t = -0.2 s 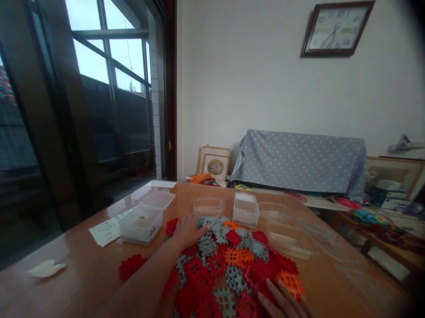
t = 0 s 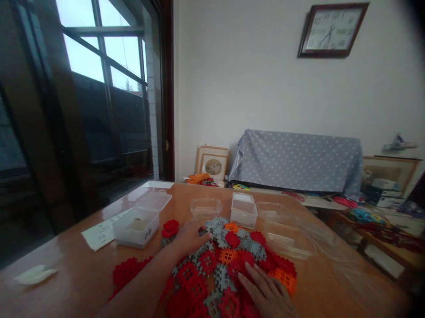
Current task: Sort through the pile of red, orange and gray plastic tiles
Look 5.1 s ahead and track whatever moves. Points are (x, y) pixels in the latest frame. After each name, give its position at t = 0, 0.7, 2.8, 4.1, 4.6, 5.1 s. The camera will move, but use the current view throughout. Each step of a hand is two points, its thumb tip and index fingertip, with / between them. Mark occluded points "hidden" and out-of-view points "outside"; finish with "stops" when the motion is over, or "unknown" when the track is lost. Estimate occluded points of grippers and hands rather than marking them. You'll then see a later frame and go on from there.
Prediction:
pile of red, orange and gray plastic tiles: (212, 269) (200, 277) outside outside outside outside
left hand: (211, 236)/(207, 233) (167, 316)/(158, 257) unknown
right hand: outside/(238, 277) (216, 237)/(219, 224) unknown

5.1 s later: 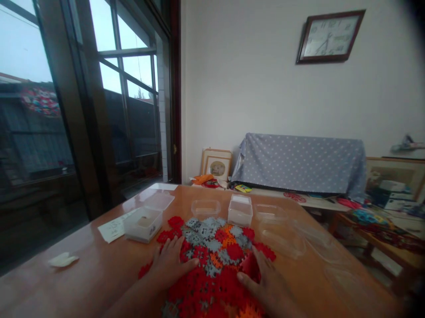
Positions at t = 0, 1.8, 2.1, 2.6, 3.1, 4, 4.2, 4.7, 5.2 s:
pile of red, orange and gray plastic tiles: (211, 265) (208, 240) (213, 234) (209, 232) (213, 238) (215, 236) (211, 233) (200, 240) (208, 244)
left hand: (196, 260)/(184, 238) (204, 216)/(204, 216) (217, 228)/(221, 229) (206, 240)/(212, 223) unknown

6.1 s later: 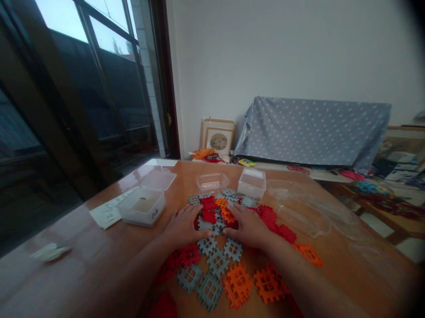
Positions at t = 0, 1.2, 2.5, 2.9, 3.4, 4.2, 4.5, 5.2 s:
pile of red, orange and gray plastic tiles: (222, 247) (220, 245) (217, 240) (221, 240) (218, 239) (214, 230) (217, 229) (221, 226)
left hand: (208, 232)/(203, 207) (198, 209)/(198, 203) (193, 305)/(203, 250) (191, 230)/(191, 216) (201, 233)/(199, 217) (154, 208)/(161, 201) (170, 204)/(173, 200) (212, 237)/(215, 231)
right hand: (227, 228)/(228, 205) (231, 236)/(225, 228) (234, 286)/(223, 248) (269, 241)/(265, 225) (252, 261)/(250, 233) (235, 262)/(233, 232) (250, 235)/(248, 223) (239, 213)/(236, 210)

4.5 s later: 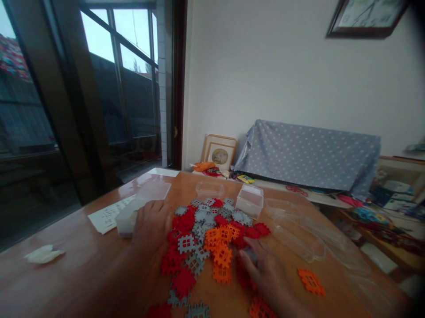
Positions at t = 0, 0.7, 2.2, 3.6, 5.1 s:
pile of red, orange and gray plastic tiles: (212, 245) (217, 240) (209, 242) (213, 246) (220, 257)
left hand: (170, 215)/(174, 210) (207, 252)/(211, 246) (196, 228)/(190, 217) (210, 234)/(202, 210) (196, 268)/(197, 234)
right hand: (245, 253)/(244, 241) (236, 229)/(233, 226) (216, 206)/(217, 203) (234, 251)/(231, 234) (266, 269)/(270, 245)

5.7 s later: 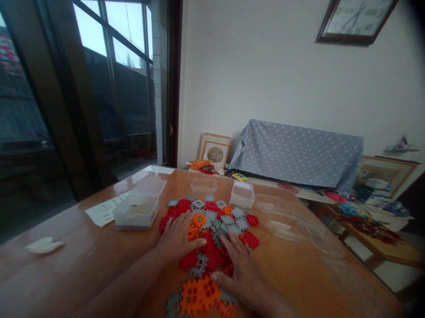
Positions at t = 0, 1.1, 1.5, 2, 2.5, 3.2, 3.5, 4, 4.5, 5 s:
gray gear-shaped plastic tile: hidden hidden hidden (223, 221) (221, 218) (223, 219) (228, 218) (272, 239) (273, 251) (276, 252)
left hand: (203, 240)/(195, 213) (191, 215)/(190, 206) (201, 215)/(201, 208) (217, 223)/(219, 219) (209, 221)/(210, 219) (210, 225)/(210, 215) (214, 228)/(214, 217) (219, 234)/(221, 225) (218, 240)/(221, 234) (202, 217)/(200, 210)
right hand: (216, 277)/(222, 238) (234, 234)/(231, 227) (235, 243)/(232, 233) (249, 233)/(244, 228) (218, 223)/(221, 224) (229, 221)/(226, 224) (236, 220)/(233, 223) (280, 240)/(278, 241) (282, 252)/(283, 255) (243, 254)/(244, 237)

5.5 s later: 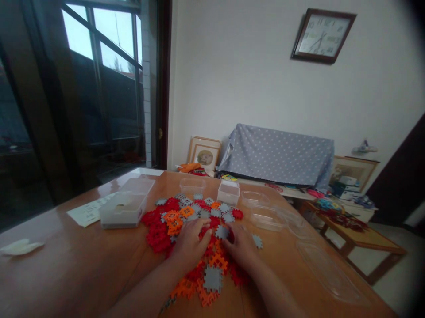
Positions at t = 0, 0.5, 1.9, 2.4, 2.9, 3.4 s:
gray gear-shaped plastic tile: (222, 232) (221, 231) (237, 227) (254, 239) stops
left hand: (209, 231)/(211, 223) (214, 230)/(214, 221) (218, 232)/(215, 224) (216, 237)/(219, 236) (215, 237)/(218, 237) (211, 232)/(214, 232)
right hand: (226, 240)/(225, 225) (228, 242)/(227, 222) (242, 235)/(241, 221) (259, 244)/(258, 234) (257, 247)/(256, 233) (256, 247)/(254, 233)

